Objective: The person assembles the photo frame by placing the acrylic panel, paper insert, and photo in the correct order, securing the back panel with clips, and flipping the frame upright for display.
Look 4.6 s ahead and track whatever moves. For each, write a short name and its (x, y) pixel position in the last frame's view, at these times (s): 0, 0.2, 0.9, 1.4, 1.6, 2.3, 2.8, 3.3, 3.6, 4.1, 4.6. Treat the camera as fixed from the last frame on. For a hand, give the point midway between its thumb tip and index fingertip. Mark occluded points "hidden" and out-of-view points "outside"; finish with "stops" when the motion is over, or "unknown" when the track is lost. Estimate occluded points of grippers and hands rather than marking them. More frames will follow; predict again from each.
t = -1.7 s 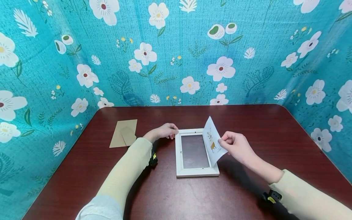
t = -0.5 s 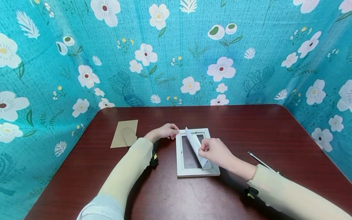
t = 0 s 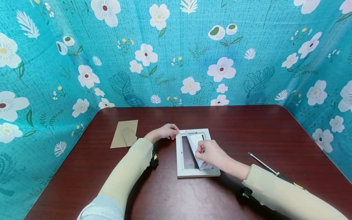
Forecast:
right hand: (203, 155) (203, 154) (199, 155) (196, 154) (194, 154) (192, 157) (193, 156) (204, 131) (210, 125) (211, 129) (210, 130)

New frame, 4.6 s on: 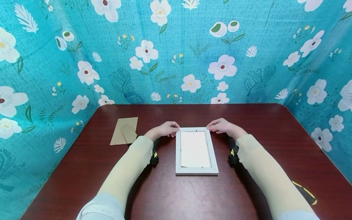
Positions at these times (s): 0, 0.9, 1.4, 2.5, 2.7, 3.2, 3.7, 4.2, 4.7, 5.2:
left hand: (183, 130) (183, 131) (182, 131) (155, 129) (145, 126) (136, 128) (132, 133) (130, 135) (129, 132) (130, 131)

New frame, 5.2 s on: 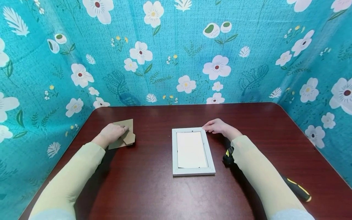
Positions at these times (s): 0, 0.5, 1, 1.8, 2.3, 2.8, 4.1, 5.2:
brown cardboard back panel with stand: (122, 134) (125, 131) (135, 130) (156, 134) (166, 136) (176, 139) (191, 149) (191, 149)
left hand: (125, 133) (128, 130) (139, 126) (158, 132) (169, 133) (179, 135) (194, 143) (196, 146)

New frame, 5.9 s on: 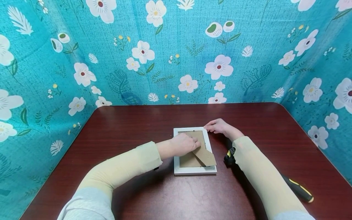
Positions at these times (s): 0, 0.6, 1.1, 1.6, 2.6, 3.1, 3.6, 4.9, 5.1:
black and yellow screwdriver: (298, 188) (298, 188) (298, 188) (298, 188) (298, 188) (298, 188) (298, 188) (272, 169) (270, 165)
left hand: (196, 145) (195, 141) (179, 124) (184, 131) (184, 135) stops
right hand: (208, 128) (208, 128) (208, 128) (208, 128) (209, 128) (229, 137) (267, 160) (274, 172) (272, 169)

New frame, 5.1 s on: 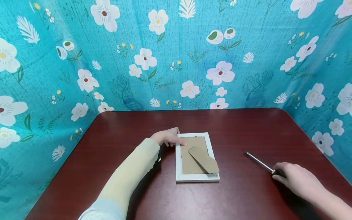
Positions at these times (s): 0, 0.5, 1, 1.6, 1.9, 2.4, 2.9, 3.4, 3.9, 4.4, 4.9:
black and yellow screwdriver: (274, 172) (261, 160) (242, 152) (233, 154) (228, 157) (227, 160) (225, 161) (225, 164) (225, 165) (222, 157) (221, 158)
right hand: (276, 176) (258, 161) (243, 156) (236, 159) (234, 159) (232, 162) stops

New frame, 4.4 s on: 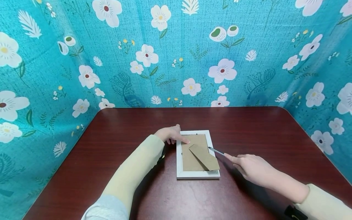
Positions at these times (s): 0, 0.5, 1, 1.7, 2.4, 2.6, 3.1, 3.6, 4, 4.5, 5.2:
black and yellow screwdriver: (229, 158) (232, 160) (232, 161) (230, 157) (221, 152) (222, 153) (226, 143) (222, 135) (215, 137) (215, 139) (215, 143)
right hand: (232, 161) (231, 160) (230, 160) (230, 159) (229, 159) (229, 157) (230, 147) (224, 138) (217, 139) (217, 142) (217, 145)

